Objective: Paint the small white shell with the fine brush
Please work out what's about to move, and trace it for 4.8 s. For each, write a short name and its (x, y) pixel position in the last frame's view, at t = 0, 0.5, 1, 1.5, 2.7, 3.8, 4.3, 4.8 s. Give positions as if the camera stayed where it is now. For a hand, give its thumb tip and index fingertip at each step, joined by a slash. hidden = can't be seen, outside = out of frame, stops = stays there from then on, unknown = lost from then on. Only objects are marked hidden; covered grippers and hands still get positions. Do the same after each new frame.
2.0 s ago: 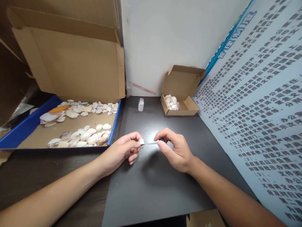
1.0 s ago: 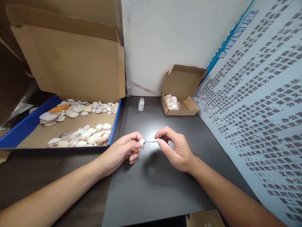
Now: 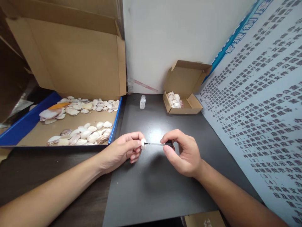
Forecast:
right hand: (165, 145)/(162, 146) (166, 145)/(163, 146) (163, 145)/(161, 147) (161, 146)/(159, 147) (161, 146)/(159, 143) (159, 151)/(157, 147) (160, 148)/(157, 146) (161, 148)/(157, 146)

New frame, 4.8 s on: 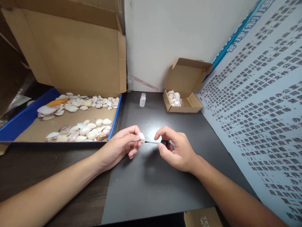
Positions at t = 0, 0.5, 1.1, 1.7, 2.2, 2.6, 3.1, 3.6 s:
small white shell: (142, 137) (142, 137) (143, 135) (143, 137) (143, 138) (143, 139) (145, 143) (134, 140)
fine brush with black cap handle: (158, 143) (157, 140) (160, 118) (161, 116) (164, 118) (168, 117) (170, 116) (170, 116)
left hand: (143, 138)/(140, 140) (144, 138)/(140, 140) (144, 137)/(141, 139) (145, 137)/(142, 140) (145, 138)/(142, 140) (146, 138)/(141, 141) (144, 145)/(142, 145) (131, 141)/(129, 140)
right hand: (160, 146)/(157, 143) (161, 141)/(157, 137) (163, 124)/(163, 120) (162, 121)/(164, 117) (163, 123)/(163, 117) (167, 121)/(167, 115) stops

